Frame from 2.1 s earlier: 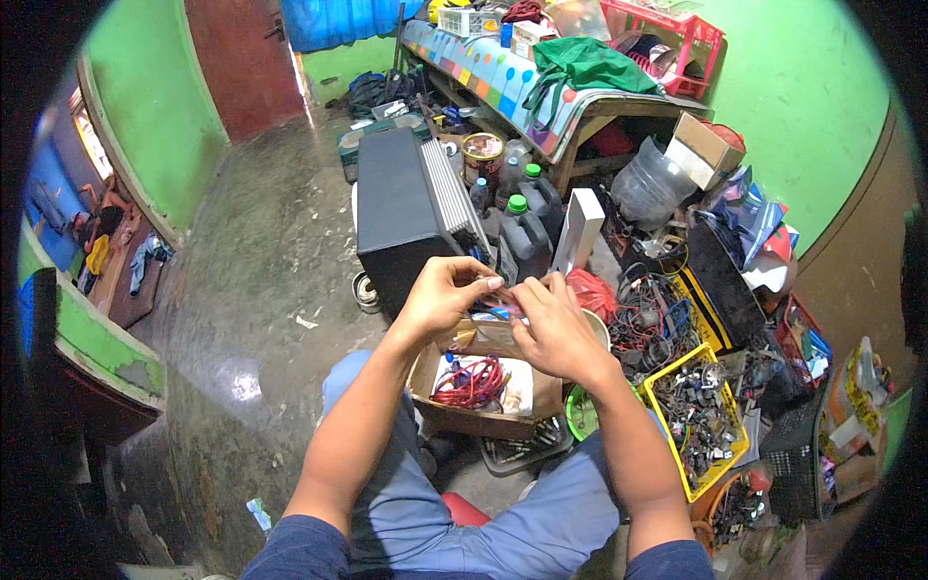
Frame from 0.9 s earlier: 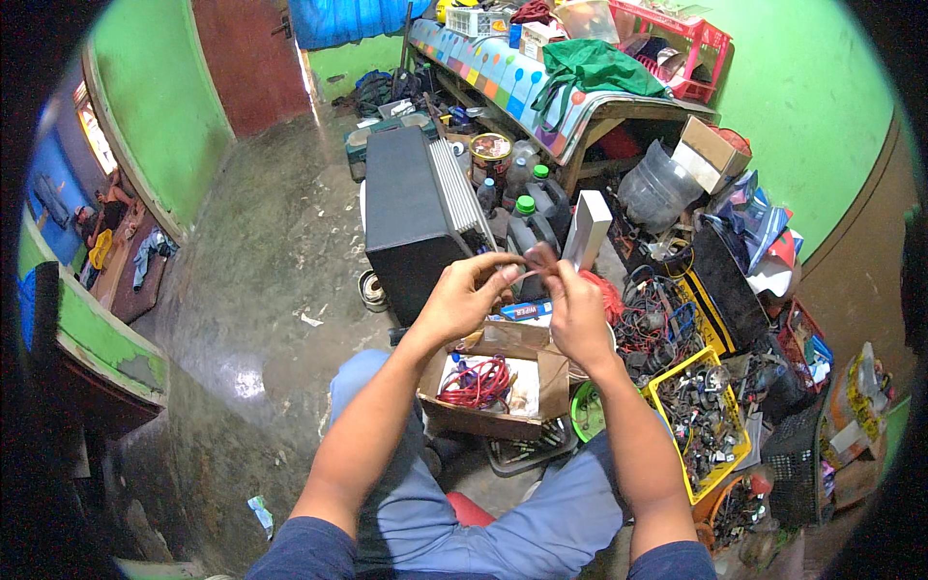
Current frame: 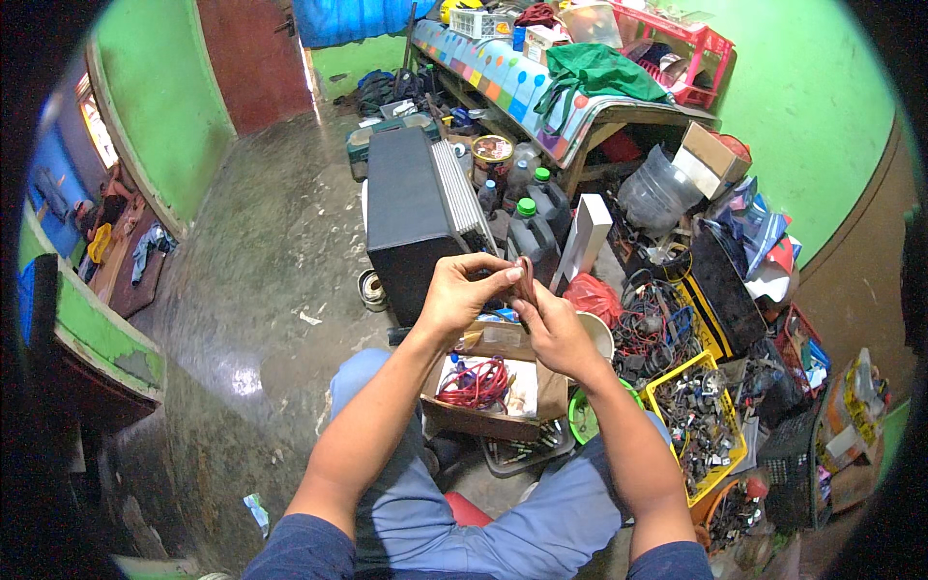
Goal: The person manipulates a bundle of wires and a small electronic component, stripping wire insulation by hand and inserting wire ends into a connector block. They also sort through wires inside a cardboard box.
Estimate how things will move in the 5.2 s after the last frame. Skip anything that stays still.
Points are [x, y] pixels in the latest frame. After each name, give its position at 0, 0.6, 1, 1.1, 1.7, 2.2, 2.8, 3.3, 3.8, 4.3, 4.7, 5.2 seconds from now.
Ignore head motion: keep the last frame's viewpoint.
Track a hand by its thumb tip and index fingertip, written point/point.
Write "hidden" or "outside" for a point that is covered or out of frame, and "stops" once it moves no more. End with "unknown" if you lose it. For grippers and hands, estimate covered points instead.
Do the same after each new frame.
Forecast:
reddish-brown wire bundle: [523, 281] [520, 292] [613, 263] [627, 265] [638, 270] [585, 280] [544, 311] [554, 320] [564, 315] [587, 310] [600, 315] [622, 329]
left hand: [517, 274]/[515, 270] [521, 276]/[525, 263] [554, 290]/[554, 277] [576, 308]/[572, 296] [584, 318]/[574, 314] [546, 304]/[539, 295] [522, 269]/[521, 259] [557, 333]/[562, 303] [563, 318]/[564, 306] [585, 309]/[583, 308] [597, 315]/[595, 308] [611, 332]/[620, 318]
right hand: [519, 299]/[511, 279] [523, 304]/[515, 289] [611, 251]/[595, 263] [632, 252]/[615, 260] [641, 259]/[625, 272] [578, 287]/[574, 283] [552, 328]/[555, 314] [572, 332]/[574, 320] [567, 336]/[564, 320] [597, 320]/[592, 305] [612, 326]/[606, 311] [633, 337]/[630, 323]

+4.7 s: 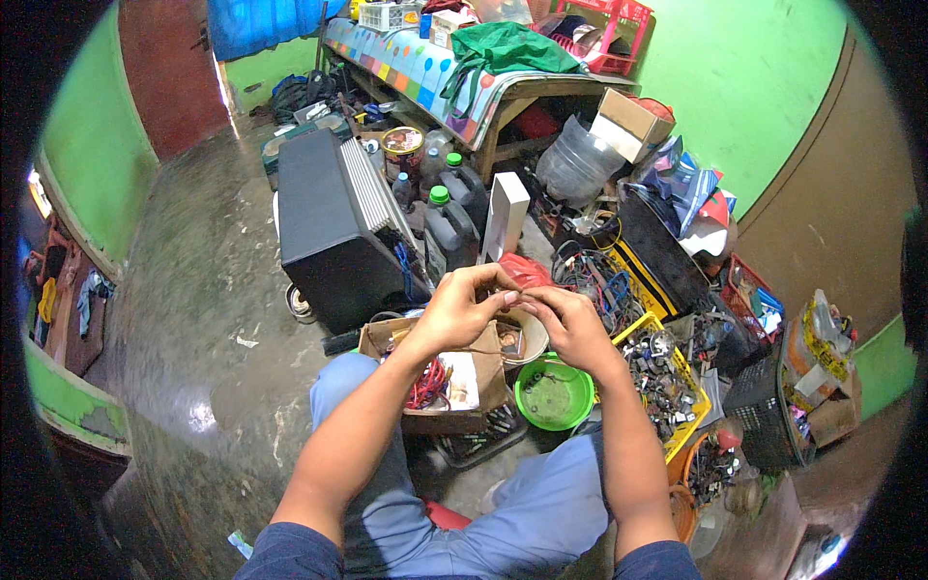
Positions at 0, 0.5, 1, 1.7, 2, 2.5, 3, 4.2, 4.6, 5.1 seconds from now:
reddish-brown wire bundle: [519, 297] [544, 308] [597, 308] [578, 337] [586, 355] [639, 405] [621, 351] [575, 430] [590, 412] [619, 435]
open cardboard box: [438, 378] [438, 378] [438, 378] [438, 378] [438, 378] [438, 378] [438, 378] [506, 406] [510, 420] [509, 427]
left hand: [515, 297]/[513, 290] [532, 313]/[540, 298] [585, 312]/[593, 299] [565, 338]/[575, 321] [572, 341]/[582, 328] [627, 403]/[651, 387] [533, 357]/[542, 314] [437, 399]/[438, 357] [520, 404]/[532, 360] [593, 421]/[624, 397]
right hand: [533, 306]/[525, 291] [557, 315]/[552, 300] [603, 332]/[599, 307] [588, 350]/[583, 337] [581, 365]/[591, 359] [635, 415]/[641, 408] [606, 353]/[610, 355] [571, 433]/[575, 426] [584, 419]/[588, 412] [620, 446]/[618, 424]

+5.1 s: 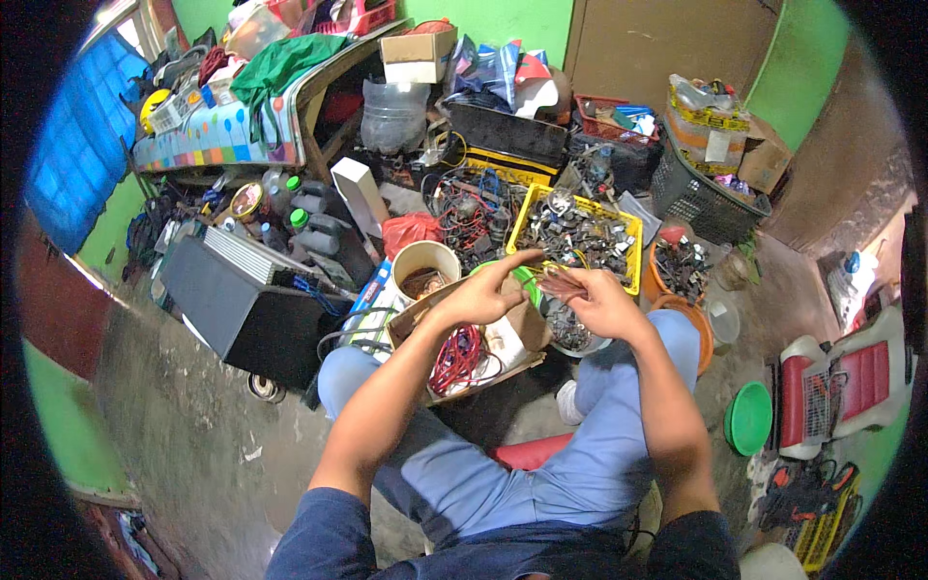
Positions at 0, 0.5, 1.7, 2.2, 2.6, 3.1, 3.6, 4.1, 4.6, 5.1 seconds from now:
reddish-brown wire bundle: [561, 286] [574, 247] [533, 267] [565, 252] [585, 246] [543, 266] [540, 285] [537, 292] [523, 280] [524, 274]
left hand: [527, 288]/[539, 253] [533, 258]/[534, 256] [517, 266]/[516, 262] [535, 287]/[539, 271] [544, 301]/[539, 294] [514, 285]/[511, 271] [522, 276]/[520, 252] [528, 289]/[521, 277] [524, 275]/[510, 263] [520, 266]/[511, 253]
right hand: [569, 293]/[554, 279] [565, 258]/[552, 253] [521, 276]/[516, 251] [556, 244]/[540, 239] [574, 239]/[564, 239] [540, 278]/[535, 265] [523, 294]/[519, 295] [530, 303]/[530, 293] [522, 293]/[527, 281] [530, 286]/[530, 267]

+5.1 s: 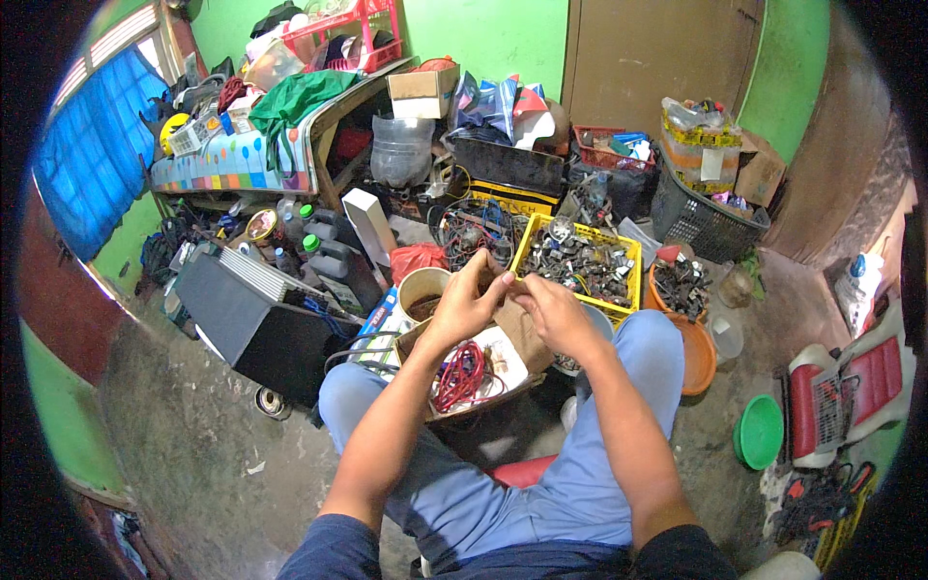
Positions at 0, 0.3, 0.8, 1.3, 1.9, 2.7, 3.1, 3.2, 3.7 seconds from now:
reddish-brown wire bundle: [513, 289] [564, 254] [536, 265] [522, 276] [576, 272] [544, 268] [519, 303] [520, 303] [570, 258]
left hand: [509, 280]/[500, 269] [511, 276]/[512, 273] [516, 279]/[515, 274] [515, 277]/[508, 273] [542, 312]/[535, 320] [506, 303]/[499, 288] [498, 293]/[485, 273] [499, 291]/[487, 274] [507, 276]/[507, 267]
right hand: [520, 301]/[520, 283] [559, 260]/[556, 242] [531, 273]/[523, 255] [520, 282]/[508, 263] [582, 249]/[571, 254] [535, 276]/[523, 265] [507, 326]/[494, 305] [509, 324]/[497, 305] [563, 253]/[551, 261]

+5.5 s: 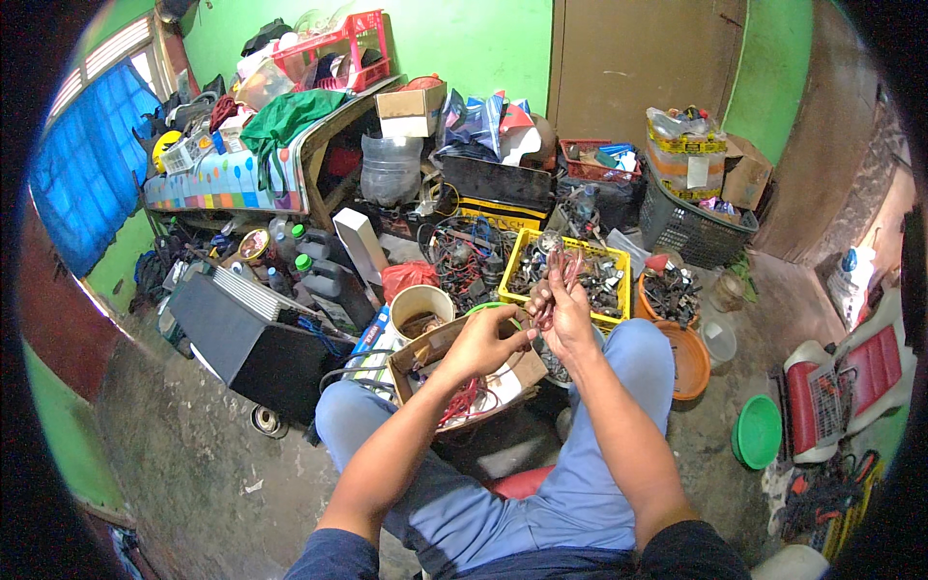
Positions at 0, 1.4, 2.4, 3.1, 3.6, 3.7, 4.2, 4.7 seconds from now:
reddish-brown wire bundle: [558, 281] [520, 315] [534, 287] [541, 288] [581, 278] [585, 274] [515, 311] [503, 326]
left hand: [532, 331]/[526, 326] [500, 313]/[491, 296] [510, 296]/[506, 280] [521, 316]/[524, 298] [536, 342]/[531, 328] [523, 337]/[517, 327] [482, 294]/[477, 285] [488, 293]/[484, 284]
right hand: [557, 268]/[550, 275] [499, 338]/[490, 318] [522, 286]/[522, 295] [531, 284]/[526, 287] [573, 263]/[572, 271] [567, 264]/[568, 274] [502, 320]/[494, 312] [490, 343]/[480, 326]

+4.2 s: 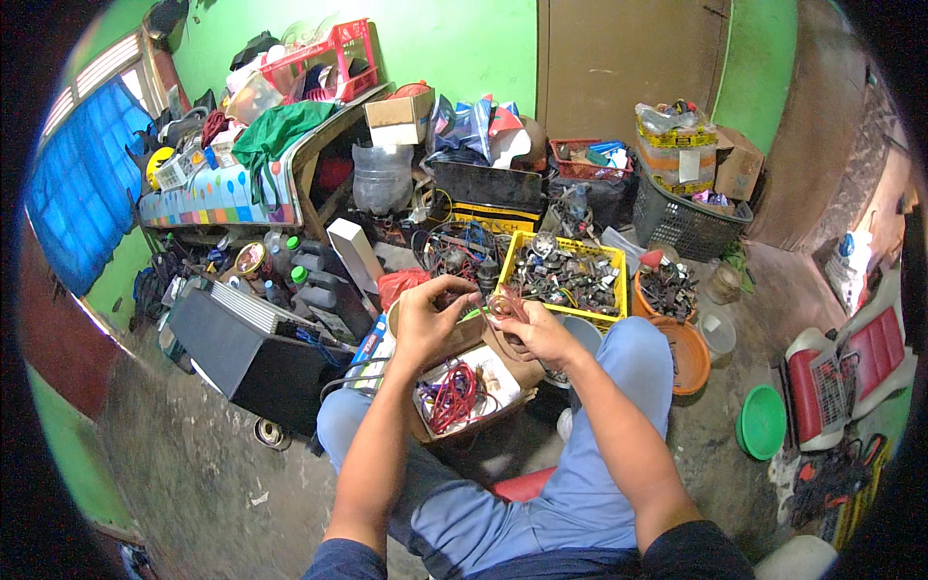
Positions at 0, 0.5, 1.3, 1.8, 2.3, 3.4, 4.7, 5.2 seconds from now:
reddish-brown wire bundle: [508, 315] [497, 330] [548, 285] [522, 304] [519, 311] [502, 331] [457, 373] [466, 376]
left hand: [473, 299]/[468, 291] [480, 298]/[476, 289] [500, 321]/[500, 322] [500, 311]/[500, 309] [507, 311]/[502, 312] [508, 316]/[490, 313] [447, 365]/[444, 363] [460, 386]/[449, 366]
right hand: [495, 324]/[487, 317] [484, 348]/[474, 331] [533, 275]/[538, 297] [512, 297]/[510, 306] [497, 316]/[498, 323] [502, 345]/[501, 333] [470, 385]/[464, 351] [481, 403]/[472, 368]

